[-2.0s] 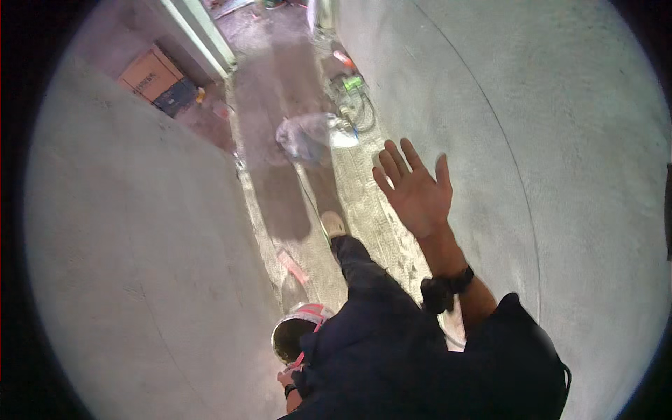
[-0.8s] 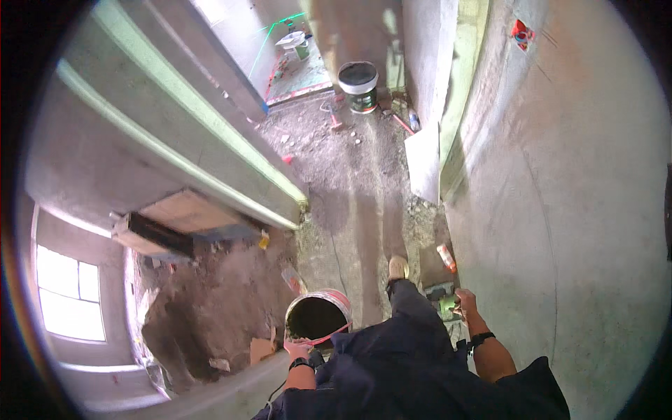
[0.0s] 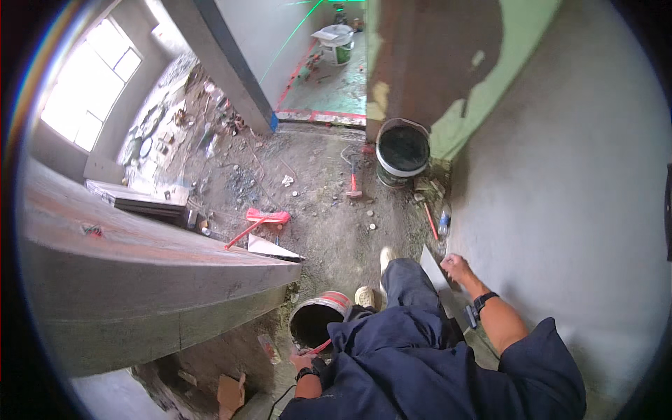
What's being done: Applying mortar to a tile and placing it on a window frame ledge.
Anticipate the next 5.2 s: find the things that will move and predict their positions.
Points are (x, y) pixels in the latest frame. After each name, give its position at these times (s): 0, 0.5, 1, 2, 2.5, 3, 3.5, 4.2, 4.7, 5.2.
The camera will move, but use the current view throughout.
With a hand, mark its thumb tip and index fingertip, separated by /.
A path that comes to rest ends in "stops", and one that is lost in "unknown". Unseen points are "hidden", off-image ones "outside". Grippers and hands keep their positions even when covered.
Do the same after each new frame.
red-and-white mortar bucket: (318, 322) (299, 256) (269, 187) (280, 75) (296, 72) (292, 64) stops
rectangular ceramic tile: (326, 35) (326, 35) (326, 35) (326, 35) (326, 35) (326, 35) (310, 28) (300, 45) (309, 55) (310, 70)
steel trowel with wooden handle: hidden hidden (341, 22) (341, 22) (341, 22) (343, 28) (333, 10) (296, 34) (295, 54) (299, 66)
left hand: (312, 352)/(304, 347) (302, 277)/(291, 274) (257, 191)/(254, 196) (255, 73)/(257, 71) (283, 68)/(283, 68) (305, 32)/(302, 39) (308, 23)/(307, 26) (296, 37)/(294, 43) (301, 47)/(301, 54) (300, 61)/(303, 70)
right hand: (441, 264)/(443, 266) (386, 128)/(389, 128) (316, 83)/(321, 86) (377, 22)/(381, 25) (347, 6)/(348, 6) (353, 23)/(353, 25) (339, 9)/(341, 11) (312, 22)/(315, 25) (306, 44)/(306, 44) (301, 61)/(301, 63)

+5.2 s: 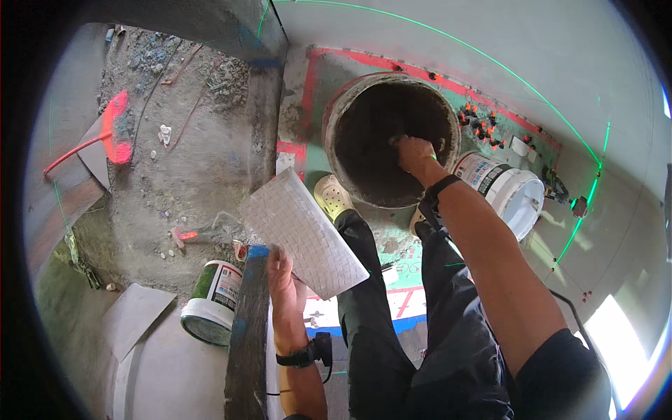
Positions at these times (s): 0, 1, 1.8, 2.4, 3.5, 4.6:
rectangular ceramic tile: (303, 233) (340, 239) (334, 271) (301, 262) (312, 264) (639, 249)
steel trowel with wooden handle: (395, 142) (409, 170) (440, 186) (403, 158) (417, 181) (592, 318)
left hand: (282, 256)/(282, 235) (323, 251)/(311, 222) (320, 286)/(300, 252) (295, 280)/(281, 259) (274, 275)/(275, 237) (592, 249)/(585, 233)
right hand: (403, 155)/(405, 149) (417, 187)/(416, 169) (401, 275)/(390, 270) (409, 163)/(410, 159) (466, 240)/(469, 221) (538, 295)/(556, 290)

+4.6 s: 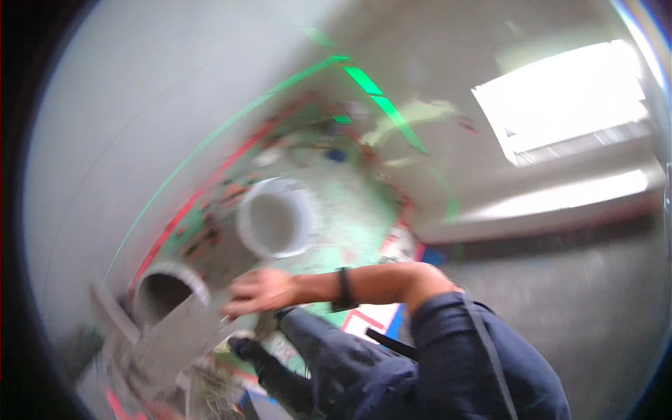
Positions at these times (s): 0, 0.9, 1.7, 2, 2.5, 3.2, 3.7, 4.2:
rectangular ceramic tile: (117, 314) (178, 313) (175, 375) (170, 374) (160, 342) (162, 332) (224, 333) (242, 345)
steel trowel with wooden handle: (181, 338) (208, 319) (183, 296) (175, 304) (160, 332) (255, 308) (247, 289) (239, 249)
left hand: (240, 233)/(250, 215) (194, 286)/(205, 274) (163, 390)/(169, 376) (158, 390)/(165, 376) (139, 363)/(144, 338) (139, 354)/(151, 318) (200, 343)/(218, 320) (220, 356)/(235, 337)
right hand: (252, 309)/(234, 305) (274, 309)/(265, 304) (199, 300)/(200, 293) (211, 303)/(205, 292) (233, 324)/(211, 322) (333, 289)/(323, 283) (301, 264)/(301, 261) (295, 234)/(293, 217)

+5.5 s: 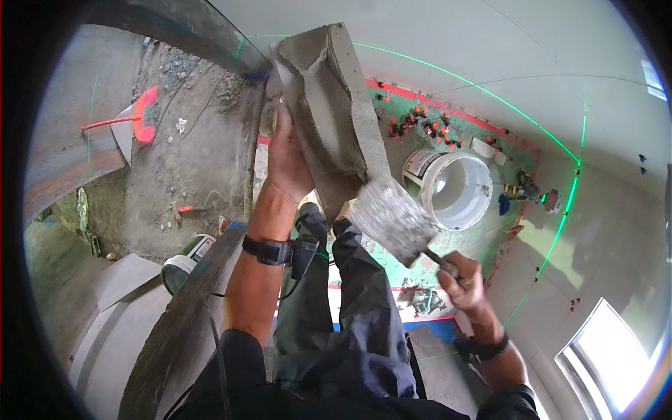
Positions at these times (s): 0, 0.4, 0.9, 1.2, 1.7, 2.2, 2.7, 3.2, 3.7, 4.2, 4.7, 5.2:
rectangular ceramic tile: (330, 118) (333, 128) (367, 193) (366, 224) (367, 207) (379, 159) (351, 164) (314, 171) (277, 115) (281, 104) (229, 115) (239, 78)
steel trowel with wooden handle: (399, 225) (410, 240) (442, 204) (449, 199) (430, 219) (404, 242) (407, 208) (402, 170) (370, 202) (350, 198) (368, 176) (329, 166)
left hand: (282, 107)/(326, 93) (287, 113)/(330, 105) (330, 167)/(368, 183) (344, 197)/(370, 215) (353, 190)/(372, 202) (351, 141)/(383, 151) (309, 149)/(342, 152) (277, 160)/(305, 160) (235, 120)/(259, 106) (235, 114)/(261, 90) (192, 127)/(215, 101) (212, 92)/(236, 45)
right hand: (438, 271)/(443, 268) (442, 284)/(454, 278) (490, 232)/(498, 233) (505, 226)/(514, 218) (485, 247)/(486, 252) (445, 285)/(455, 282) (444, 254)/(453, 250) (443, 214)/(449, 218) (403, 256)/(410, 251) (376, 248)/(385, 247) (369, 227)/(380, 212) (329, 210)/(329, 197)

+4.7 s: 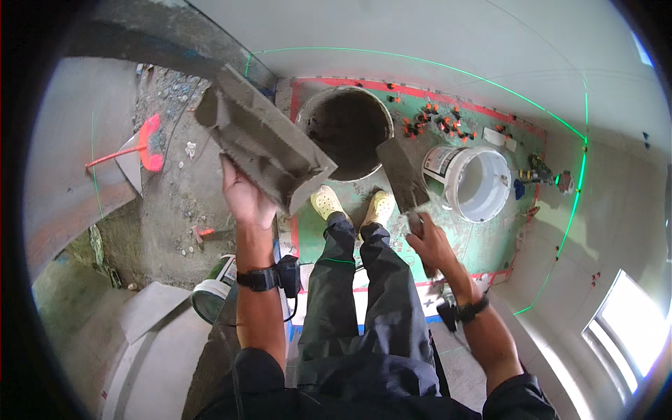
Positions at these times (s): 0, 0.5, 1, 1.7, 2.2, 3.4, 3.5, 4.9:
rectangular ceramic tile: (265, 140) (264, 104) (501, 161) (586, 242) (607, 272) (610, 305) (609, 305) (589, 330)
steel trowel with wooden handle: (405, 184) (364, 177) hidden hidden hidden hidden hidden hidden
left hand: (224, 155)/(248, 125) (281, 128)/(282, 69) (551, 190)/(543, 171) (622, 282)/(615, 287) (624, 330)/(624, 322) (621, 346)/(631, 337) (621, 345)/(631, 335) (606, 358)/(618, 349)
right hand: (412, 233)/(420, 217) (368, 220)/(367, 207) (444, 300)/(444, 297) (484, 329)/(478, 326) (464, 313)/(458, 306) (520, 329)/(515, 327) (520, 328)/(515, 326) (531, 338)/(526, 336)

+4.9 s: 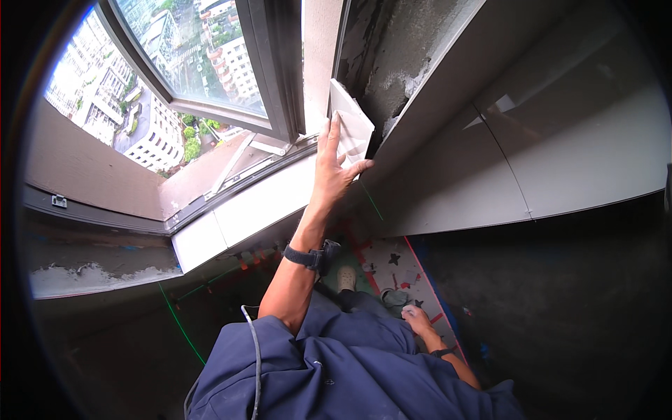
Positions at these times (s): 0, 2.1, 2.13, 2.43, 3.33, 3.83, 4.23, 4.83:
rectangular ceramic tile: (352, 128) (376, 148) (375, 148) (373, 141) (364, 101) hidden hidden hidden
left hand: (374, 164)/(334, 114) (367, 165)/(375, 133) (367, 164)/(375, 133) (367, 160)/(376, 128) (307, 330)/(292, 320) (315, 327)/(318, 333) (301, 312)/(300, 315) (321, 304)/(320, 306)
right hand: (401, 313)/(403, 310) (384, 147)/(385, 145) (383, 147)/(385, 145) (381, 148)/(388, 141) (381, 311)/(377, 296) (384, 317)/(379, 305) (376, 311)/(369, 302) (375, 308)/(369, 301)

